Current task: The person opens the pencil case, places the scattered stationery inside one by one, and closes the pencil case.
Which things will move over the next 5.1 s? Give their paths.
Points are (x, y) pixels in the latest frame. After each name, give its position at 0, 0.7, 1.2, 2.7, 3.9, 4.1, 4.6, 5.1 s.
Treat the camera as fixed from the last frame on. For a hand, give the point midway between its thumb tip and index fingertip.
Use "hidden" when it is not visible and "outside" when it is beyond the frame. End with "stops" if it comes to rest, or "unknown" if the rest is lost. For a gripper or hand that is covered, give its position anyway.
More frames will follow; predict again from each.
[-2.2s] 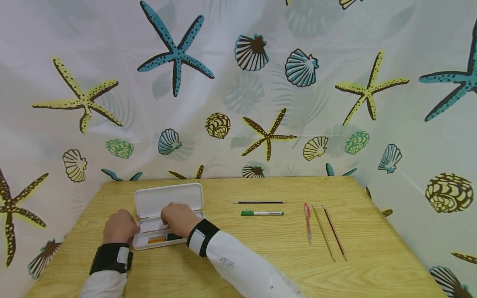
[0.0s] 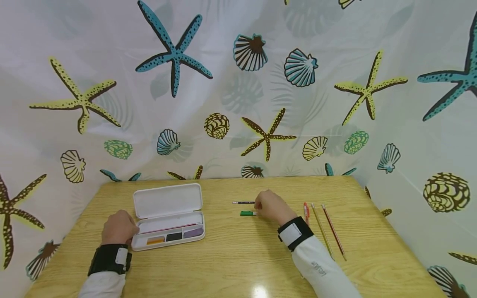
white pen with green cap: (262, 214) (261, 214) (257, 209) (179, 206) (175, 224) stops
right hand: (256, 208) (258, 211) (255, 205) (185, 202) (179, 218) stops

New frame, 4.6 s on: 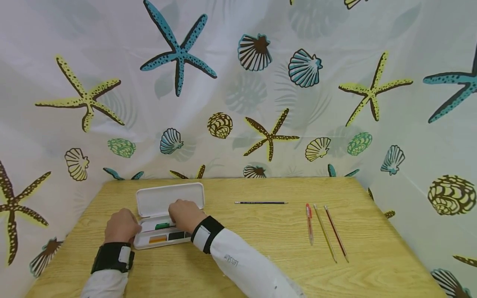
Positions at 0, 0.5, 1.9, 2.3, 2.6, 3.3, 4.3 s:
dark blue pencil: (262, 203) (262, 203) (262, 203) (262, 203) (262, 203) (260, 201) (252, 198)
right hand: (180, 217) (181, 215) (250, 184) (255, 193) (256, 196) (256, 199) (251, 195)

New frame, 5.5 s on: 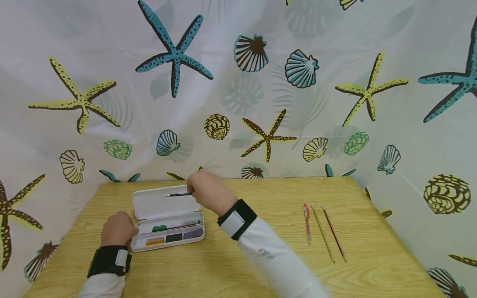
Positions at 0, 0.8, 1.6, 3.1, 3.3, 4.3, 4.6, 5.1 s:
dark blue pencil: (191, 194) (175, 208) (171, 220) (166, 226) stops
right hand: (196, 190) (179, 203) (175, 213) (168, 217) (170, 217) (241, 182) (265, 186) (294, 199)

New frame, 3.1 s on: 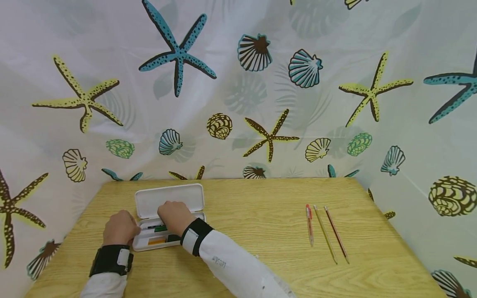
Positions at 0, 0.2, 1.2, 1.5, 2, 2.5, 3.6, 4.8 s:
pink pen: (309, 224) (309, 224) (309, 224) (309, 224) (309, 224) (309, 224) (308, 224) (288, 195)
right hand: (170, 216) (172, 217) (244, 183) (268, 186) (296, 200) (309, 210) (306, 214) (284, 196)

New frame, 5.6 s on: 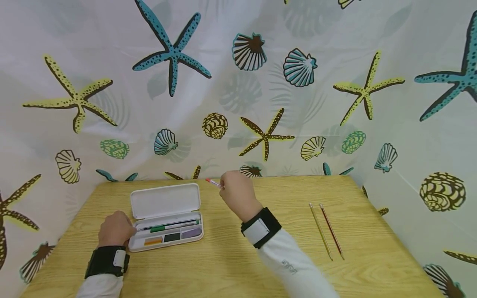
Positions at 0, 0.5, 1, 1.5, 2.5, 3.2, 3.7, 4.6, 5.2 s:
pink pen: (224, 188) (188, 195) (167, 208) (164, 218) (168, 222) stops
right hand: (226, 187) (192, 192) (172, 205) (168, 214) (169, 217) (169, 216) (174, 210) (246, 179) (301, 185)

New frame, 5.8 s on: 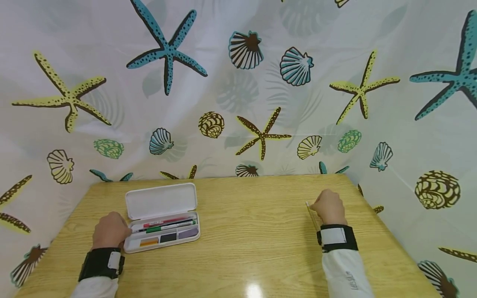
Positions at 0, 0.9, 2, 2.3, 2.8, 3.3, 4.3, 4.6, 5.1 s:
yellow pencil: (315, 223) (316, 226) (308, 212) (295, 201) (256, 190) (201, 186) (163, 213) (160, 220) (160, 225)
right hand: (311, 207) (311, 215) (301, 198) (287, 189) (250, 179) (202, 182) (158, 210) (157, 216) (159, 221)

